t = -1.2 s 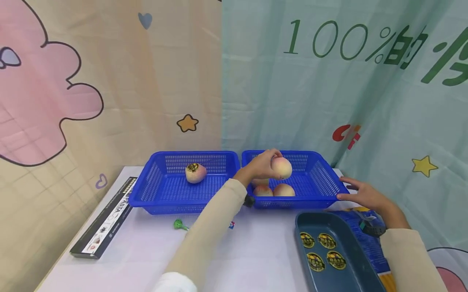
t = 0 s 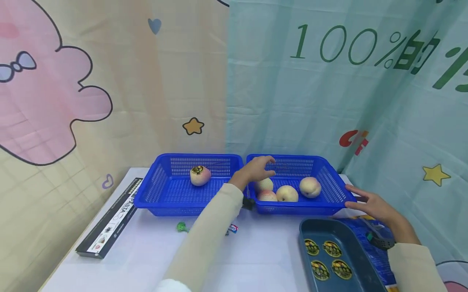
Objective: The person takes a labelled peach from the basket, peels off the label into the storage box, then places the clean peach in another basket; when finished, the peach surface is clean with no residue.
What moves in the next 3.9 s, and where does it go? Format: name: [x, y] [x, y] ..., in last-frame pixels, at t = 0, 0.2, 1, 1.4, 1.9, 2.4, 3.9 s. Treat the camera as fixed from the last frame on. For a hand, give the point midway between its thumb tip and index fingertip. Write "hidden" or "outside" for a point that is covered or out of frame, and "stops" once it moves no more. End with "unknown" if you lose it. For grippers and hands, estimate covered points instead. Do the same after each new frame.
pink and cream peach: [200, 175] [200, 175] [200, 175] [200, 175] [199, 169] [237, 218] [255, 246]
round black and gold label: [197, 170] [197, 170] [197, 170] [198, 170] [197, 165] [235, 214] [254, 241]
left hand: [272, 169] [246, 161] [141, 200] [141, 201] [141, 202] [140, 200] [251, 246]
right hand: [347, 196] [348, 197] [219, 160] [201, 172] [198, 170] [235, 216] [255, 237]

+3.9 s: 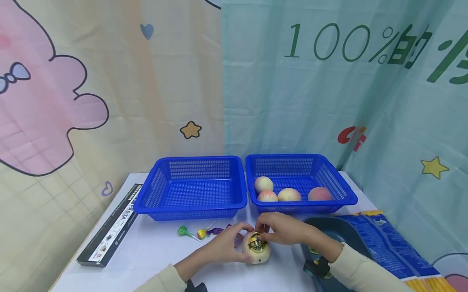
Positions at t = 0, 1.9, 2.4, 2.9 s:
pink and cream peach: [257, 248] [256, 246] [256, 247] [274, 183]
round black and gold label: [256, 243] outside stops
left hand: [253, 248] [253, 246] [257, 247] [273, 190]
right hand: [257, 238] [340, 288] [338, 202] [347, 193]

